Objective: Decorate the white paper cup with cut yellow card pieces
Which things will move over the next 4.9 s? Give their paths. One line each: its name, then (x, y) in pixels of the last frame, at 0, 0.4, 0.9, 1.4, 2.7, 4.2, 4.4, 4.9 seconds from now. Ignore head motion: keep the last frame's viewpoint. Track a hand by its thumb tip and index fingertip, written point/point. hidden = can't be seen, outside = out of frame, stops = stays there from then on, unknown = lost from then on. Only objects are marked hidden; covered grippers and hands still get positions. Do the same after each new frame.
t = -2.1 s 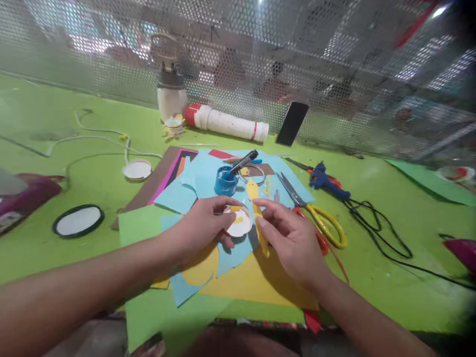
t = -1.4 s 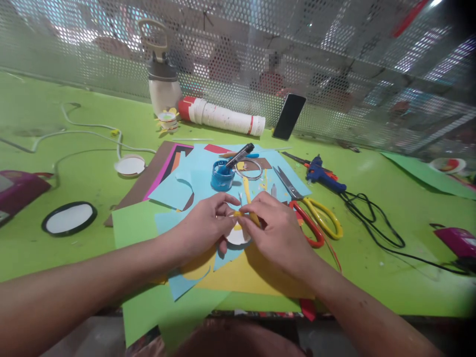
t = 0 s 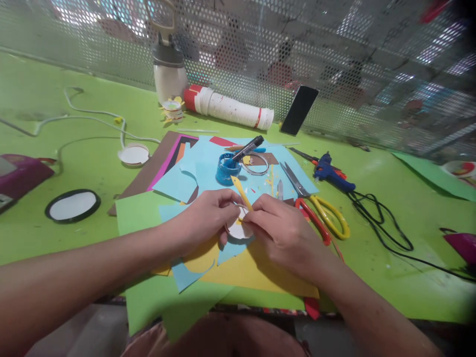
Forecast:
white paper cup base disc: (239, 224) (241, 222) (243, 219) (239, 209) (243, 215) (216, 167) (232, 186) (237, 199)
long yellow card strip: (244, 196) (250, 194) (300, 176) (318, 171) hidden (239, 190) hidden hidden
small yellow card piece: (240, 220) (244, 222) (245, 218) (242, 207) (245, 214) (221, 169) (238, 185) (247, 201)
left hand: (247, 211)/(246, 214) (249, 220)/(247, 211) (252, 215)/(248, 206) (247, 204)/(242, 194) (251, 215)/(248, 201) (227, 174)/(223, 152) (241, 193)/(237, 169) (254, 202)/(244, 182)
right hand: (254, 222)/(245, 228) (257, 222)/(246, 222) (291, 191)/(285, 196) (306, 182)/(299, 188) (252, 212)/(251, 218) (236, 199)/(240, 170) (234, 211)/(238, 178) (231, 227)/(231, 184)

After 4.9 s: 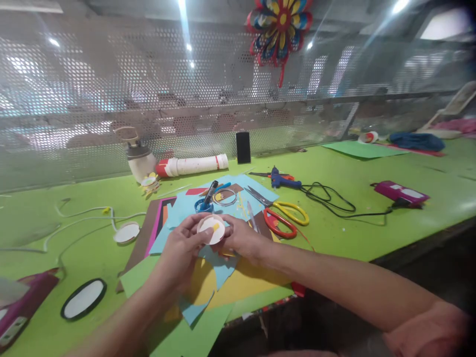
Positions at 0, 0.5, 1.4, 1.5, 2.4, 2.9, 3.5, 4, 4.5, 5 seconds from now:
white paper cup base disc: (211, 230) (211, 230) (214, 234) (215, 235) (216, 235) (215, 233) (216, 235) (219, 240) (220, 226) (228, 225)
long yellow card strip: hidden hidden (310, 271) (317, 290) (304, 297) (290, 291) stops
small yellow card piece: (216, 228) (214, 228) (220, 231) (221, 233) (221, 233) (220, 232) (220, 232) (223, 238) (223, 223) (230, 224)
left hand: (217, 227)/(212, 217) (216, 231)/(212, 217) (222, 237)/(219, 222) (223, 238)/(220, 222) (222, 238)/(219, 222) (222, 237)/(219, 222) (222, 236)/(219, 223) (226, 242)/(223, 225) (226, 226)/(220, 212) (233, 224)/(228, 214)
right hand: (215, 251)/(208, 221) (215, 248)/(212, 222) (327, 282)/(321, 278) (321, 292)/(315, 288) (298, 285)/(294, 273) (317, 288)/(308, 285) (307, 321)/(294, 289) (275, 222)/(264, 221) (225, 221)/(229, 228) (233, 226)/(238, 227)

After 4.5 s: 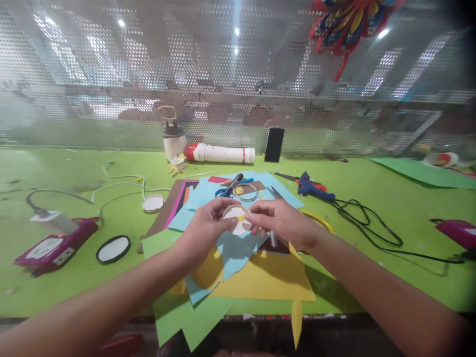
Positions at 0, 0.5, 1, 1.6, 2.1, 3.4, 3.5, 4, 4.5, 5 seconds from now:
white paper cup base disc: (237, 220) (245, 221) (243, 227) (236, 224) (232, 218) (232, 217) (230, 217) (231, 217) (250, 234) (242, 220)
small yellow card piece: (241, 218) (247, 221) (246, 226) (240, 222) (236, 217) stops
blue hot glue gun: (311, 188) (311, 188) (311, 188) (311, 188) (311, 188) (329, 170) (329, 164) (294, 196) (309, 184) (304, 185)
left hand: (244, 222)/(240, 207) (250, 222)/(247, 210) (250, 227)/(245, 216) (241, 220)/(238, 212) (239, 214)/(235, 208) (236, 216)/(234, 209) (235, 217)/(233, 210) (236, 215)/(233, 207) (237, 251)/(248, 242) (229, 226)/(242, 214)
right hand: (244, 217)/(246, 225) (250, 224)/(255, 226) (250, 229)/(254, 230) (297, 195)/(296, 196) (296, 208)/(298, 209) (323, 177)/(324, 171) (324, 173)/(319, 169) (293, 204)/(288, 206) (310, 186)/(305, 190) (308, 188)/(302, 191)

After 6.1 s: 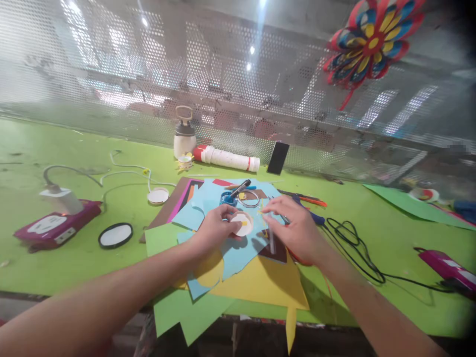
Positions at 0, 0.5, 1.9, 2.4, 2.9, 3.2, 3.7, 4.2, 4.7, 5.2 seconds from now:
white paper cup base disc: (241, 224) (239, 228) (240, 228) (165, 209) (141, 212) stops
white paper cup base disc: (158, 196) (158, 196) (158, 196) (158, 196) (158, 196) (158, 196) (170, 187) (253, 225) (255, 236) (252, 232)
small yellow card piece: (245, 223) hidden (253, 222) (269, 214) (270, 215) (269, 215) (269, 217) (275, 215) (263, 224) (253, 231)
left hand: (245, 224)/(240, 216) (245, 224)/(242, 218) (241, 226)/(245, 224) (172, 204)/(170, 201) (146, 196)/(142, 192) (163, 201)/(161, 185) (175, 198)/(178, 181) (250, 240)/(266, 219) (257, 253)/(260, 230) (258, 248)/(258, 227)
right hand: (267, 216)/(262, 214) (249, 228)/(250, 234) (256, 221)/(254, 227) (272, 217)/(268, 220) (273, 217)/(269, 220) (271, 217)/(268, 221) (271, 217)/(268, 221) (279, 217)/(273, 222) (265, 226)/(265, 232) (260, 235)/(258, 239)

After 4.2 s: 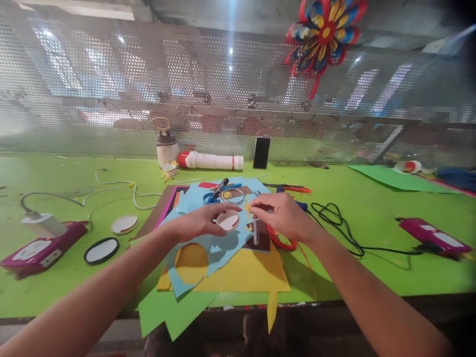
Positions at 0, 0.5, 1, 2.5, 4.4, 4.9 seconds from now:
white paper cup base disc: (228, 220) (232, 230) (228, 228) (226, 226) (216, 218) (216, 221)
small yellow card piece: (248, 208) (240, 218) (233, 227) (233, 227) (222, 220) (223, 224)
blue hot glue gun: (286, 195) (286, 195) (286, 195) (286, 195) (250, 214) (241, 222)
left hand: (226, 235)/(242, 214) (234, 247)/(239, 225) (234, 241)/(237, 222) (235, 227)/(235, 216) (222, 220)/(220, 212) (223, 225)/(223, 215)
right hand: (252, 209)/(248, 215) (243, 220)/(245, 226) (239, 229)/(239, 233) (240, 225)/(230, 224) (259, 229)/(250, 221) (254, 234)/(238, 217)

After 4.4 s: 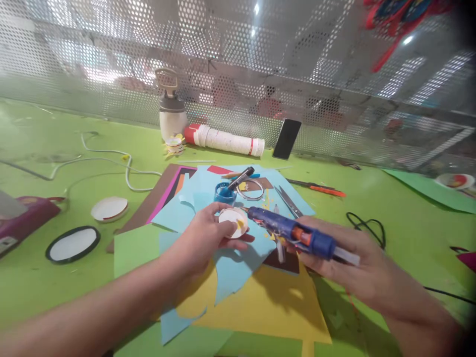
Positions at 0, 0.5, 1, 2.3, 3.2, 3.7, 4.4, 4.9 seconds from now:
blue hot glue gun: (294, 233) (278, 243) (276, 245) (275, 244) (279, 242) (292, 219) (303, 187) (307, 189)
left hand: (241, 227)/(238, 213) (242, 234)/(242, 217) (242, 236)/(243, 221) (240, 235)/(240, 221) (242, 234)/(241, 221) (242, 232)/(240, 218) (247, 233)/(242, 217) (249, 237)/(244, 219)
right hand: (304, 256)/(291, 242) (291, 260)/(273, 233) (291, 261)/(272, 239) (291, 260)/(276, 242) (292, 260)/(278, 243) (303, 238)/(294, 217) (307, 194)/(304, 187) (310, 191)/(308, 187)

